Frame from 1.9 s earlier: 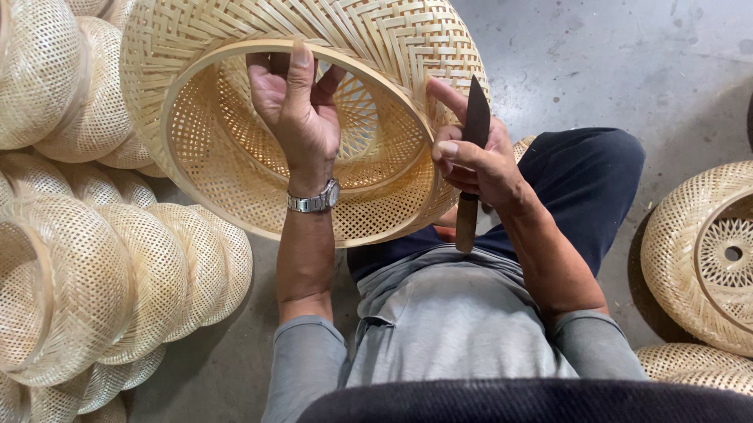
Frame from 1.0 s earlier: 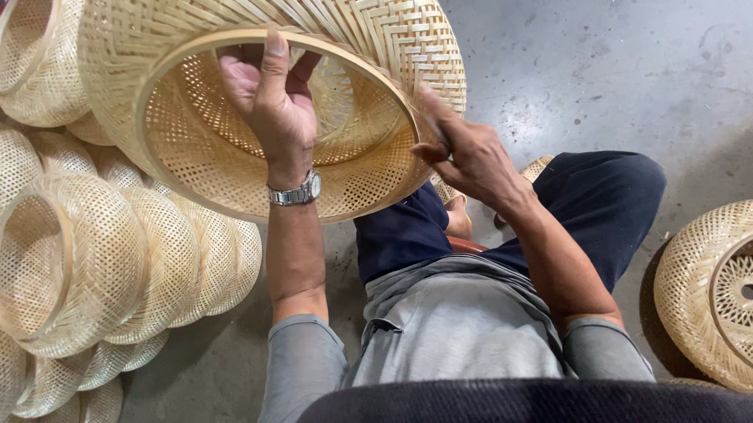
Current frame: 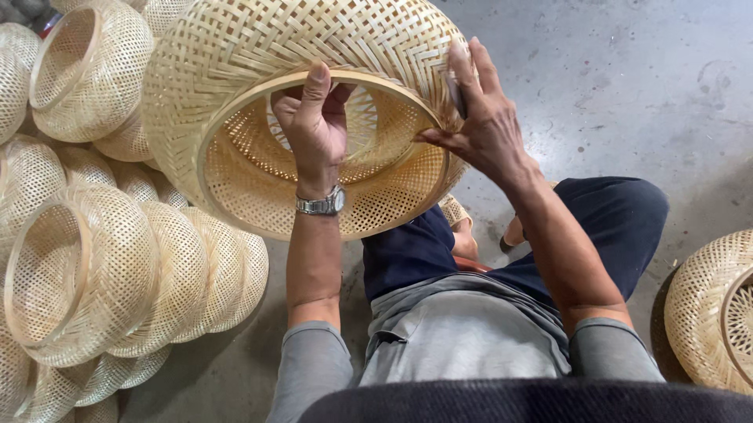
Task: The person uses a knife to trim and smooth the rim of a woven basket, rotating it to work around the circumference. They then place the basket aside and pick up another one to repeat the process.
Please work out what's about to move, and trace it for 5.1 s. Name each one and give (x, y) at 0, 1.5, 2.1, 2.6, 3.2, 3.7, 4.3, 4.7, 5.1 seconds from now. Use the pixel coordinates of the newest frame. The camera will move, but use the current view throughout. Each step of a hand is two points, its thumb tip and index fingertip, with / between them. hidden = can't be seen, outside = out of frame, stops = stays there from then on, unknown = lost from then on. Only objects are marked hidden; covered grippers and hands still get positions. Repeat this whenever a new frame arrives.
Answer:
round woven bamboo basket: (306, 103) (328, 104) (329, 104) (338, 104) stops
knife with wooden handle: (471, 127) (504, 116) (507, 126) (509, 108) (505, 108) (514, 98) (512, 116) (528, 106) (491, 116)
left hand: (316, 73)/(320, 66) (319, 83)/(315, 58) (310, 102)/(316, 89) (353, 82)/(349, 69) (360, 82)/(355, 64) (362, 87)/(363, 78) (357, 85)/(358, 76) (360, 84)/(360, 75) (366, 83)/(362, 73)
right hand: (417, 142)/(456, 49) (444, 114)/(459, 40) (455, 110)/(437, 85) (450, 83)/(475, 94) (439, 76)/(461, 87) (434, 81)/(456, 87) (449, 88)/(468, 103) (452, 78)/(473, 87) (443, 97)/(445, 37)

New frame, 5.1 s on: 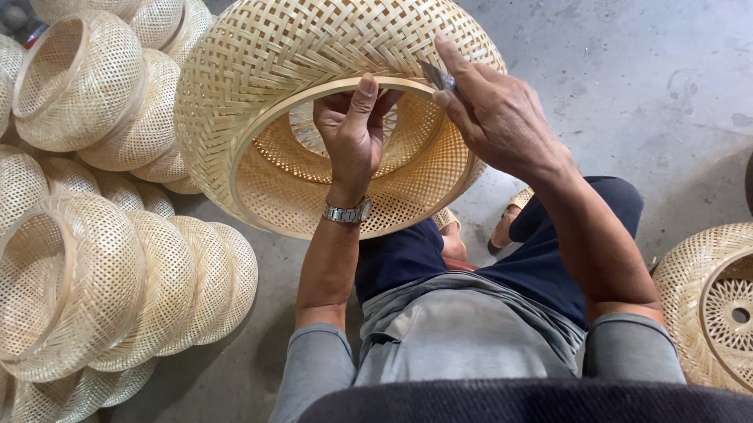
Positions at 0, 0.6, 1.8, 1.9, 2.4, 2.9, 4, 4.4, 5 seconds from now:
round woven bamboo basket: (340, 103) (340, 105) (344, 112) (343, 111) (342, 111) (343, 114) (321, 106) (322, 114) (327, 120)
knife with wooden handle: (488, 115) (504, 138) (504, 124) (504, 122) (518, 111) (518, 98) (499, 126) (513, 143) (519, 93)
left hand: (367, 82)/(362, 72) (370, 82)/(368, 71) (396, 91)/(388, 74) (397, 91)/(389, 75) (383, 88)/(380, 80) (378, 93)/(373, 74) (291, 34)/(307, 29) (297, 69)/(318, 63) (279, 89)/(297, 72)
right hand: (441, 96)/(444, 39) (440, 93)/(430, 50) (447, 85)/(453, 43) (461, 73)/(467, 30) (451, 104)/(445, 44) (443, 96)/(424, 65) (444, 124)/(474, 61) (467, 124)/(483, 79) (478, 85)/(472, 23)

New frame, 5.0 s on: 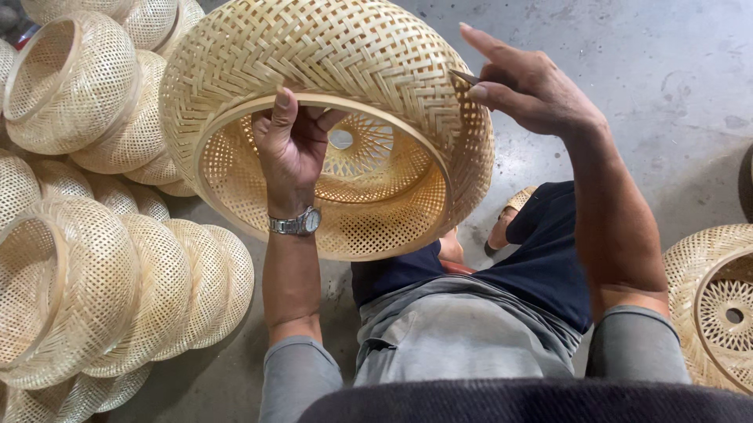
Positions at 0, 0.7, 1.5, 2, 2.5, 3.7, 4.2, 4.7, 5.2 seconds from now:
round woven bamboo basket: (327, 125) (333, 132) (376, 117) (300, 103) (295, 116) (290, 122) (293, 121) (347, 110) (319, 113)
knife with wooden handle: (518, 99) (540, 56) (548, 78) (514, 147) (460, 169) (489, 156) (472, 124) (521, 103) (488, 202)
left hand: (280, 94)/(298, 78) (274, 101)/(288, 84) (286, 81)/(296, 56) (283, 66)/(281, 61) (295, 93)/(291, 87) (295, 102)/(286, 88) (315, 102)/(308, 91) (255, 134)/(261, 98) (286, 62)/(293, 56)
right hand: (477, 91)/(471, 29) (498, 40)/(492, 8) (474, 117)/outside (489, 116)/(497, 73) (424, 130)/(440, 76) (478, 102)/(480, 74) (405, 136)/(446, 44) (460, 105)/(517, 29) (444, 186)/(488, 135)

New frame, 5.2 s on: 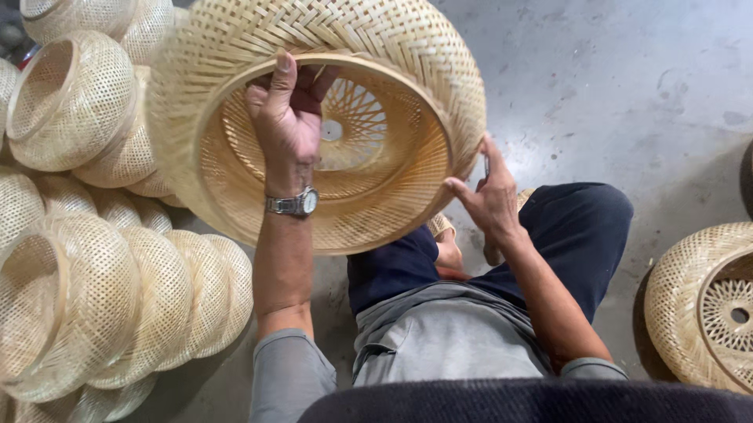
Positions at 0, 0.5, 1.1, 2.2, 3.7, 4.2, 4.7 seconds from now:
round woven bamboo basket: (318, 112) (297, 126) (299, 127) (290, 140) (298, 133) (290, 137) (299, 136)
knife with wooden handle: (489, 200) (471, 216) (463, 190) (468, 161) (509, 174) (488, 90) (468, 93)
left hand: (283, 61)/(290, 55) (283, 91)/(296, 84) (283, 108)/(292, 102) (298, 120)/(312, 120) (275, 90)/(287, 80) (292, 107)/(307, 87) (304, 106)/(323, 97)
right hand: (445, 184)/(490, 133) (435, 203)/(466, 157) (425, 172)/(422, 122) (411, 154)/(434, 95) (490, 150)/(490, 109) (382, 117)/(346, 70) (383, 113)/(346, 88)

